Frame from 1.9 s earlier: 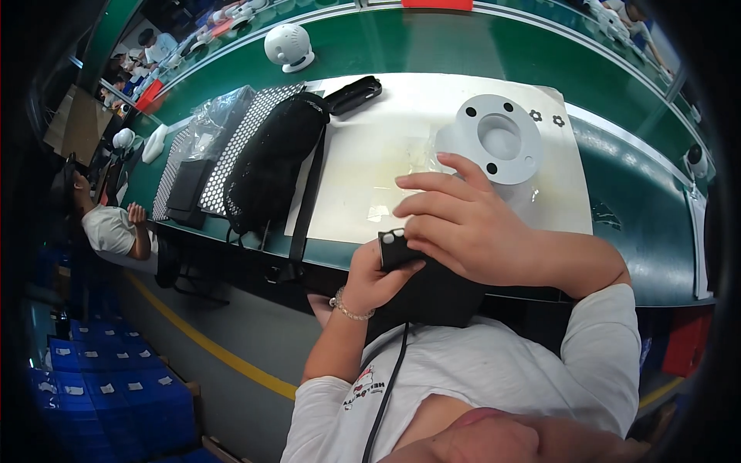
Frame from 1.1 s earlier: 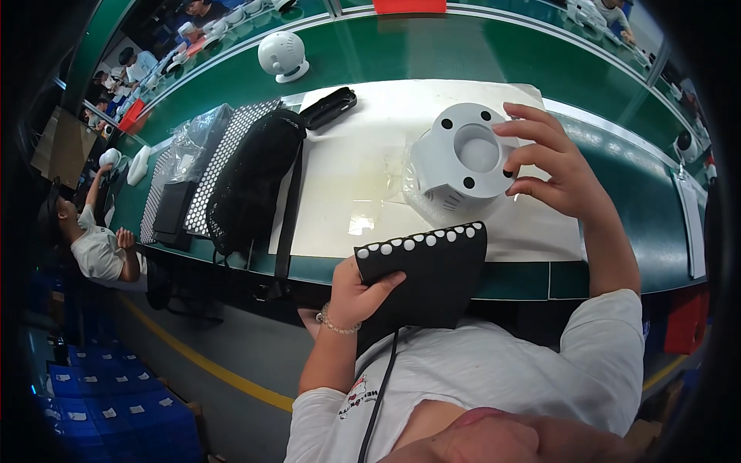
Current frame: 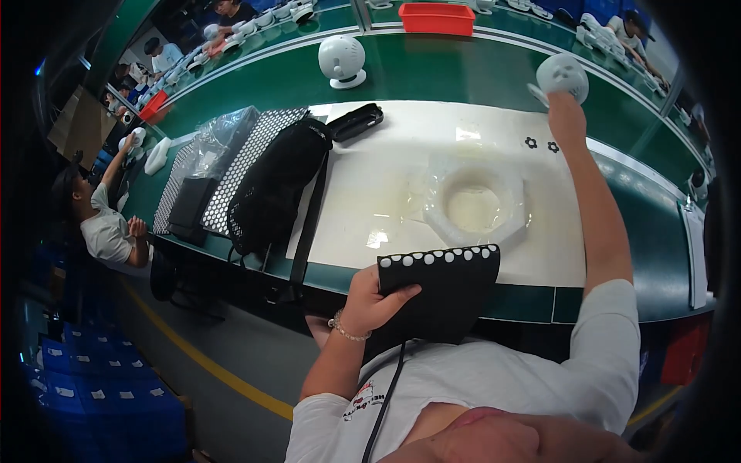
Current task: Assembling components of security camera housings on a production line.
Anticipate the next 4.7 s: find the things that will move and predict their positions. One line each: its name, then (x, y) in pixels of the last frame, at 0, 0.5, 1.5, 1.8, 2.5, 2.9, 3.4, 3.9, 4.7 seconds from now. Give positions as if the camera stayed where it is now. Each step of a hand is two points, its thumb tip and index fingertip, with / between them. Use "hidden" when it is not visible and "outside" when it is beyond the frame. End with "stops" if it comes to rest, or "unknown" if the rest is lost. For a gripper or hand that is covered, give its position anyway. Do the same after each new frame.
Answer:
black sheet of adhesive pads: (440, 292) (435, 287) (398, 260) (396, 266) (412, 281) (420, 284) stops
white camera housing: (562, 80) (569, 88) (608, 109) stops
white camera housing: (342, 60) (342, 60) (382, 52) (404, 66) (483, 175) stops
small black round pad: hidden hidden hidden hidden hidden hidden (456, 202) (453, 206) (505, 110)
left hand: (415, 288)/(412, 274) (410, 287)/(409, 273) (378, 256)/(378, 250) (371, 251)/(371, 243) (383, 281)/(368, 256) (391, 280)/(375, 257) (391, 278)/(382, 265) (394, 281)/(386, 269) (392, 268)/(390, 260)
right hand: (548, 106)/(549, 101) (543, 109)/(536, 100) (372, 87)/(384, 74) (397, 54)/(413, 50) (474, 260)/(470, 220) (468, 249)/(468, 230) (474, 236)/(464, 218) (478, 242)/(459, 218) (513, 141)/(519, 85)

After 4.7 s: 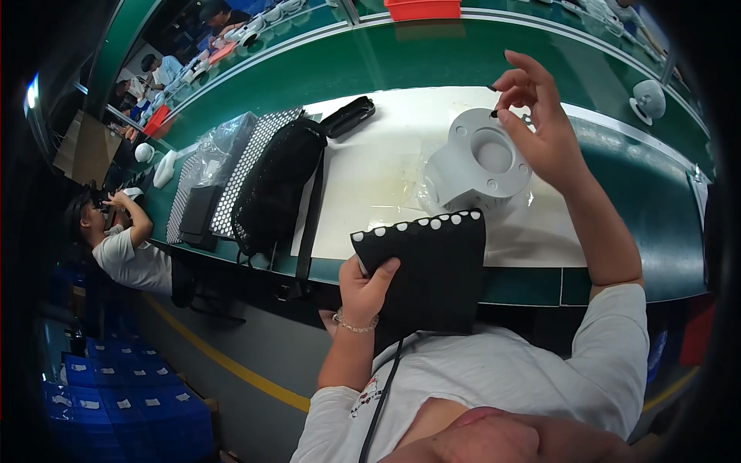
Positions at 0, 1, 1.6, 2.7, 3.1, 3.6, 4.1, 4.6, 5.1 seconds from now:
white camera housing: (478, 162) (478, 162) (478, 162) (478, 162) (478, 162) (478, 162) (478, 162) (485, 131) (573, 66)
small black round pad: (493, 87) (464, 131) (461, 133) (461, 133) (461, 133) (461, 133) (461, 133) hidden hidden
left hand: (394, 258)/(392, 250) (403, 259)/(400, 254) (403, 259)/(401, 254) (405, 268)/(403, 258) (402, 270)/(400, 258) (397, 265)/(395, 258) (397, 267)/(394, 262) (402, 269)/(400, 261) (406, 267)/(404, 257)
right hand: (506, 119)/(504, 59) (476, 128)/(456, 64) (497, 185)/(499, 184) (440, 254)/(433, 237) (455, 257)/(453, 255) (533, 180)/(529, 167) (534, 176)/(527, 150) (541, 113)/(526, 109) (560, 92)/(565, 94)

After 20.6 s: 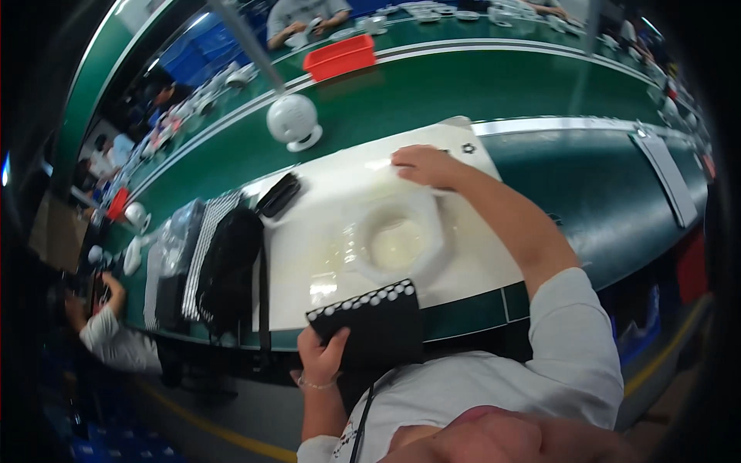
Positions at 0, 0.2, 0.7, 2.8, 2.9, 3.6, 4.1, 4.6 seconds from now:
black sheet of adhesive pads: (373, 329) (362, 328) (337, 329) (355, 341) (355, 341) (364, 342) (363, 335) (366, 332)
left hand: (344, 330)/(338, 323) (334, 333)/(331, 321) (313, 333)/(306, 324) (337, 343)/(325, 331) (337, 343)/(325, 330) (348, 342)/(341, 331) (354, 343)/(346, 332) (340, 331)/(332, 318)
right hand: (401, 173)/(396, 165) (391, 174)/(386, 166) (362, 172)/(353, 163) (368, 318)/(359, 305) (367, 317)/(358, 306) (370, 321)/(355, 316) (381, 349)/(350, 366) (399, 165)/(375, 118)

